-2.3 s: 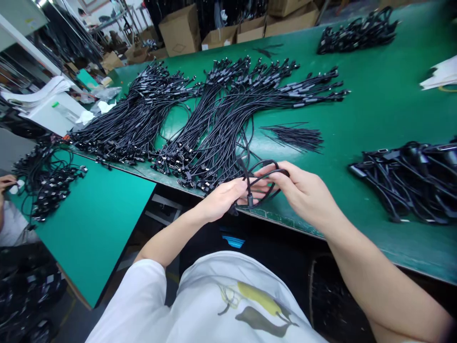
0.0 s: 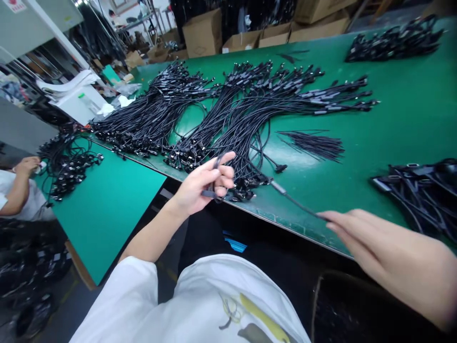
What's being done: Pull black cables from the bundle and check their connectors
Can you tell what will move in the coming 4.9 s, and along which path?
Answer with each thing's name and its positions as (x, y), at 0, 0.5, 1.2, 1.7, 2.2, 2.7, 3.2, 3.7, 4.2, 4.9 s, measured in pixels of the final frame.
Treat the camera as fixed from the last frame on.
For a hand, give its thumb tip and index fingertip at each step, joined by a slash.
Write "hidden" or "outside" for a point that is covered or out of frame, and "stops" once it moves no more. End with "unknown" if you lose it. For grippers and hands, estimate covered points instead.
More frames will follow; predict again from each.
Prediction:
black cable with connectors: (246, 177) (276, 192) (279, 205) (280, 215) (277, 215) (268, 177) (256, 172) (265, 187) (278, 202) (288, 207)
left hand: (222, 169)/(234, 156) (265, 194)/(271, 210) (276, 210)/(277, 221) (286, 208)/(287, 229) (283, 208)/(274, 224) (273, 179)/(272, 192) (254, 168)/(263, 172) (269, 185)/(267, 197) (278, 205)/(269, 214) (290, 203)/(280, 221)
right hand: (328, 231)/(316, 225) (289, 193)/(286, 192) (314, 187)/(285, 188) (309, 161)/(292, 176) (285, 215)/(277, 214) (294, 198)/(273, 189) (262, 192)/(257, 182) (280, 194)/(265, 179) (294, 200)/(290, 203) (301, 205)/(290, 199)

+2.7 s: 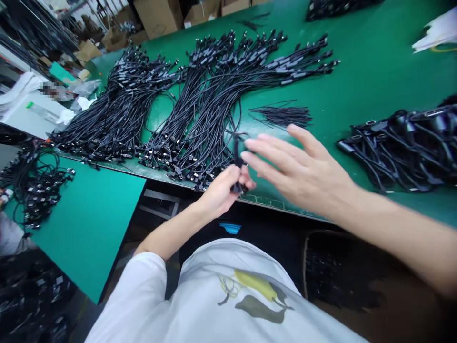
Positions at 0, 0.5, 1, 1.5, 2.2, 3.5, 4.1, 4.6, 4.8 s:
black cable with connectors: (238, 164) (227, 161) (236, 175) (252, 187) (259, 191) (248, 162) (246, 184) (272, 174) (248, 176)
left hand: (243, 165)/(244, 178) (224, 156)/(233, 159) (238, 172)/(239, 185) (252, 190)/(246, 199) (259, 187)/(255, 205) (251, 167)/(260, 168) (244, 185)/(261, 180) (265, 191)/(272, 180) (258, 170)/(266, 162)
right hand: (262, 181)/(243, 176) (234, 181)/(228, 171) (249, 180)/(233, 168) (265, 182)/(263, 185) (269, 188)/(261, 182) (299, 121)/(293, 120) (252, 193)/(243, 187) (255, 192)/(260, 193) (249, 175)/(250, 177)

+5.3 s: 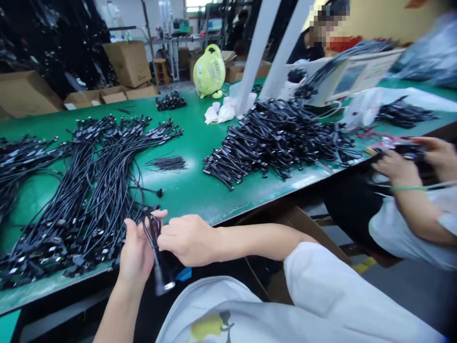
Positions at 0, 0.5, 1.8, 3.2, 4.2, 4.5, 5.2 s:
black cable with connectors: (158, 252) (162, 232) (171, 221) (220, 155) hidden hidden hidden
bunch of loose black cables: (111, 186) (111, 186) (111, 186) (111, 186) (111, 186) (105, 170) (102, 180)
thin black twist tie: (157, 246) (163, 229) (170, 225) hidden hidden hidden hidden
left hand: (131, 218)/(164, 225) (163, 230)/(171, 224) (169, 222)/(179, 224) (184, 233)/(189, 219) (101, 238)/(112, 220) (124, 198)/(116, 185) (117, 198)/(119, 198)
right hand: (166, 238)/(167, 241) (164, 228)/(170, 235) (173, 204)/(171, 203) (217, 167)/(217, 170) (150, 172)/(148, 171) (132, 134)/(133, 137) (110, 135)/(115, 135)

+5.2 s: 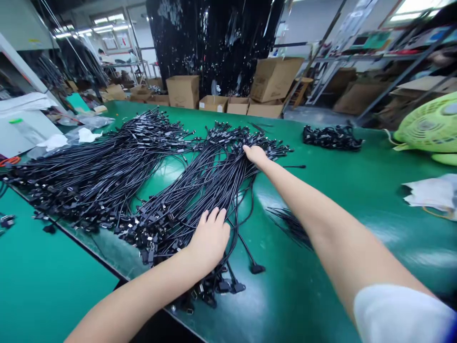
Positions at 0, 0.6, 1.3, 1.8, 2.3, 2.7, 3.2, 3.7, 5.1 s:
black cable with connectors: hidden (299, 268) hidden (389, 311) outside outside outside outside outside
left hand: (226, 231)/(224, 229) (220, 326)/(217, 331) (122, 342)/outside (135, 327)/(131, 322) outside outside unknown

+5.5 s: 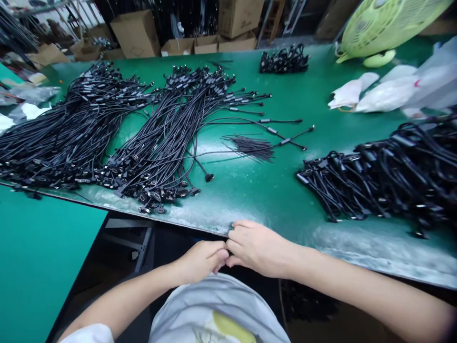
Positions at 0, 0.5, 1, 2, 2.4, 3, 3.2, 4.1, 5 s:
black cable with connectors: (229, 244) (213, 224) (216, 236) (228, 225) (222, 230) (219, 261) (216, 254) (202, 269) (219, 231)
thin black twist tie: hidden hidden (265, 161) (228, 227) (217, 238) hidden hidden (206, 257) (221, 237)
left hand: (227, 250)/(224, 266) (212, 225)/(213, 240) (216, 236)/(217, 250) (223, 237)/(233, 227) (215, 236)/(223, 222) (223, 263)/(223, 274) (219, 270)/(230, 252) (190, 258)/(203, 279) (218, 233)/(230, 227)
right hand: (227, 260)/(236, 254) (266, 147)/(264, 145) (269, 159)/(269, 161) (231, 223)/(232, 224) (224, 244)/(219, 244) (224, 282)/(226, 269) (218, 267)/(225, 268) (211, 257)/(215, 266) (223, 240)/(232, 255)

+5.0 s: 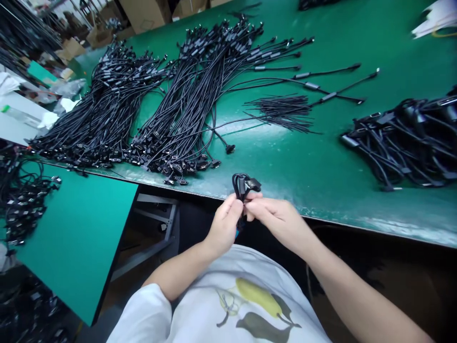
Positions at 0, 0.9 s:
black cable with connectors: (242, 197) (252, 201)
left hand: (241, 198)/(254, 195) (256, 205)/(264, 209)
right hand: (246, 204)/(256, 220) (275, 191)/(256, 185)

